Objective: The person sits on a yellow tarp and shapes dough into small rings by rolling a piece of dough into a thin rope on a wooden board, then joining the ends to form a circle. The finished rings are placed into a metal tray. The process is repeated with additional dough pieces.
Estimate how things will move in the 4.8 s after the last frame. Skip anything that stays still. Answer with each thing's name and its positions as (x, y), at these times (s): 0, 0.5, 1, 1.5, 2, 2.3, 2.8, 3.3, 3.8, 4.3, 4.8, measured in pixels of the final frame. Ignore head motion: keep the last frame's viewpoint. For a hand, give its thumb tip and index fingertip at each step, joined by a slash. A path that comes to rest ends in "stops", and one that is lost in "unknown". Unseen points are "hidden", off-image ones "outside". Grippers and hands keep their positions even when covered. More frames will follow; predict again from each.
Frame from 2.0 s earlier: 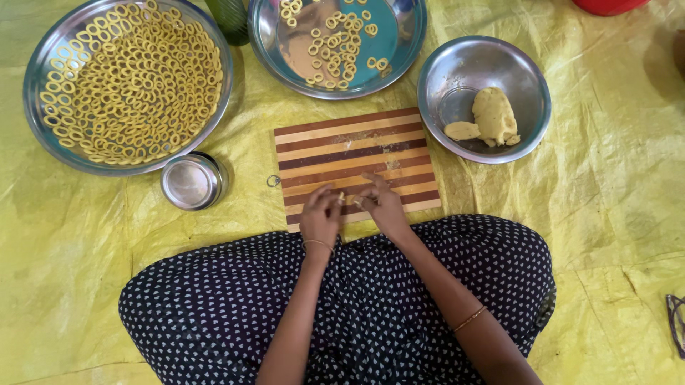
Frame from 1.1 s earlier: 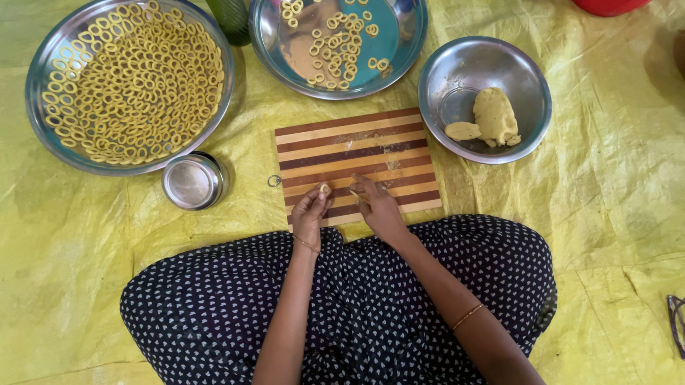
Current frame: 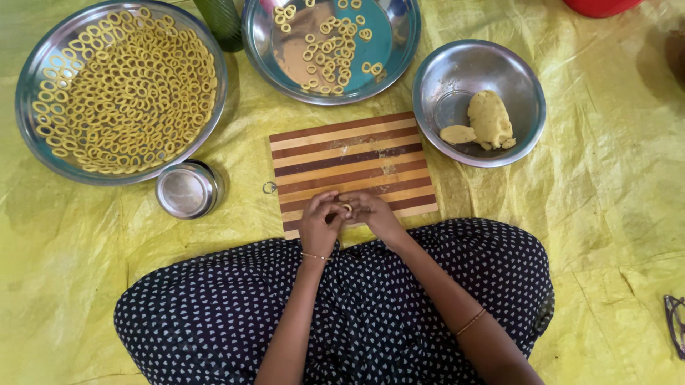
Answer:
small yellow dough ring: (347, 209) (358, 239) (358, 45) stops
short thin dough strip: (356, 203) (356, 205) (356, 205) (353, 206) (352, 202) (351, 201) (345, 204) (346, 206) (345, 204) (332, 201) (333, 196)
left hand: (347, 214)/(342, 212) (313, 196)/(316, 196) (308, 195)/(314, 196) (318, 196)/(323, 192) (342, 209)/(349, 209) (347, 215)/(348, 211) (339, 207)/(340, 201) (340, 210)/(343, 203) (341, 210)/(342, 204) (328, 201)/(331, 201) (328, 201)/(332, 196)
right hand: (350, 214)/(341, 199) (356, 233)/(347, 236) (371, 187)/(364, 177) (362, 210)/(365, 207) (358, 200)/(354, 194) (360, 195)/(356, 189) (354, 203)/(359, 192) (353, 203)/(354, 193) (354, 202)/(354, 191) (359, 194)/(361, 181) (358, 193)/(360, 182)

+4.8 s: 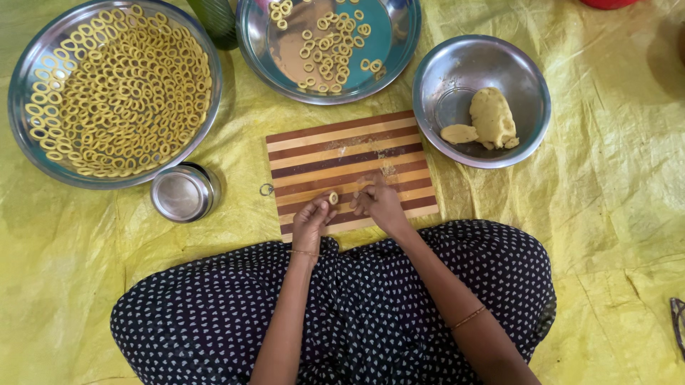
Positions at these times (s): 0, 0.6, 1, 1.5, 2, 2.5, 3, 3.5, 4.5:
short thin dough strip: (333, 198) (328, 200) (328, 199) (325, 205) (343, 211) hidden hidden hidden hidden
left hand: (328, 203)/(332, 197) (326, 204)/(329, 200) (328, 204)/(330, 202) (326, 208)/(315, 201) (345, 212)/(345, 203) (339, 152)/(345, 138) (327, 147)/(336, 130) (356, 110)/(348, 86) (437, 139)/(439, 124)
right hand: (359, 194)/(360, 183) (359, 194)/(361, 183) (359, 194)/(360, 183) (361, 195)/(360, 183) (364, 189)/(361, 180) (357, 188)/(348, 172) (351, 210)/(341, 193) (329, 259)/(311, 232) (338, 188)/(335, 184)

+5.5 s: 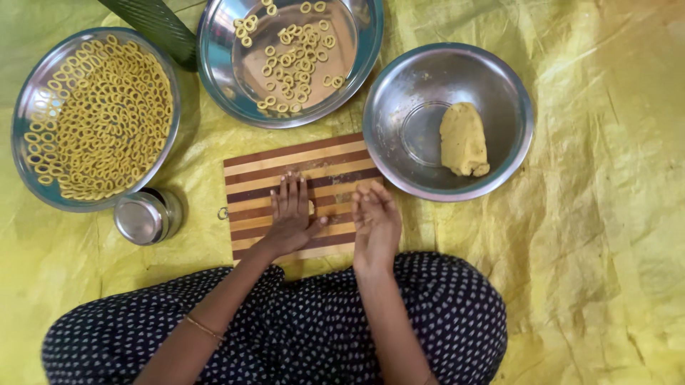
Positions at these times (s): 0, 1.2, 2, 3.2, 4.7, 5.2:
palm-sized piece of yellow dough: (308, 207) (310, 214) (294, 224) (304, 208) (303, 225) (301, 231)
striped wooden cutting board: (306, 197) (306, 197) (306, 197) (307, 206) (324, 221) (318, 226)
left hand: (327, 218)/(301, 178) (317, 219)/(296, 181) (238, 280)/(238, 260) (294, 264)/(263, 228) (232, 252)/(233, 235) (254, 243)/(240, 220)
right hand: (368, 196)/(374, 184) (380, 234)/(383, 223) (300, 255)/(304, 233) (315, 162)/(338, 133) (276, 173)/(292, 140) (268, 186)/(276, 150)

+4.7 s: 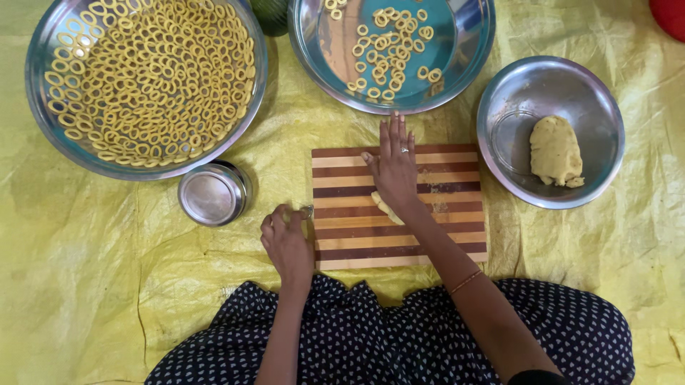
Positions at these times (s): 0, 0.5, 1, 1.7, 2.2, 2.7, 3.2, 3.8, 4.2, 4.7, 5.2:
palm-sized piece of yellow dough: (389, 209) (383, 215) (381, 215) (405, 260) (394, 196) (403, 255) (397, 186) (396, 233) (395, 244) (386, 178) (396, 236)
left hand: (299, 232)/(302, 214) (337, 224)/(321, 198) (381, 270)/(342, 206) (382, 274)/(345, 208) (379, 271)/(343, 204) (352, 237)/(328, 196) (349, 228)/(335, 197) (329, 225)/(332, 196) (333, 224)/(332, 193) (343, 223)/(330, 194) (341, 241)/(325, 200)
right hand: (364, 153)/(385, 121) (351, 164)/(366, 129) (346, 177)/(367, 139) (369, 261)/(383, 225) (361, 146)/(377, 113) (365, 268)/(383, 231) (344, 138)/(365, 107) (342, 244)/(361, 208) (345, 260)/(355, 225) (333, 136)/(353, 104) (349, 230)/(365, 200)

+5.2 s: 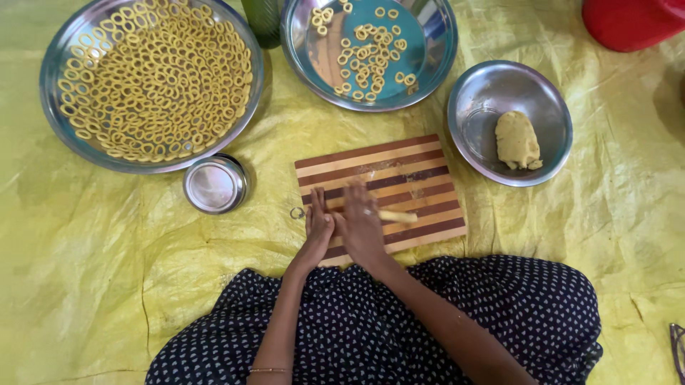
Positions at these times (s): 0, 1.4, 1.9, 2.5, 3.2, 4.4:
palm-sized piece of yellow dough: (378, 215) (385, 223) (380, 172) (389, 181) (390, 204) (391, 210)
left hand: (329, 215)/(313, 186) (351, 235)/(322, 183) (349, 213)/(325, 186) (347, 213)/(328, 185) (349, 215)/(326, 188) (338, 209)/(321, 183)
right hand: (336, 211)/(348, 184) (402, 244)/(411, 213) (395, 141)/(411, 116) (396, 164)/(403, 132) (428, 194)/(445, 168) (371, 232)/(382, 200)

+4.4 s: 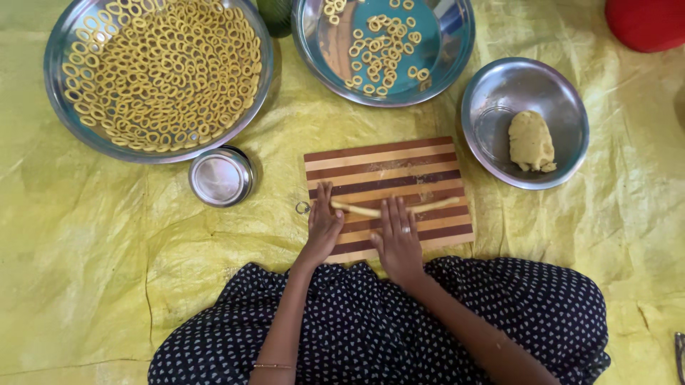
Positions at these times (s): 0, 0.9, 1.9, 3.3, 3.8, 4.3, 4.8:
palm-sized piece of yellow dough: (395, 212) (385, 162) (391, 199) (388, 178) (385, 201) (401, 217) (389, 166)
left hand: (341, 209)/(324, 181) (347, 208)/(324, 182) (293, 193)/(279, 179) (296, 191)/(282, 178) (295, 192)/(282, 179) (348, 222)/(314, 181) (348, 237)/(316, 179)
right hand: (374, 233)/(386, 201) (354, 132)/(375, 106) (325, 178)/(330, 150) (314, 144)/(322, 117) (308, 198)/(309, 167) (350, 229)/(363, 197) (351, 132)/(362, 106)

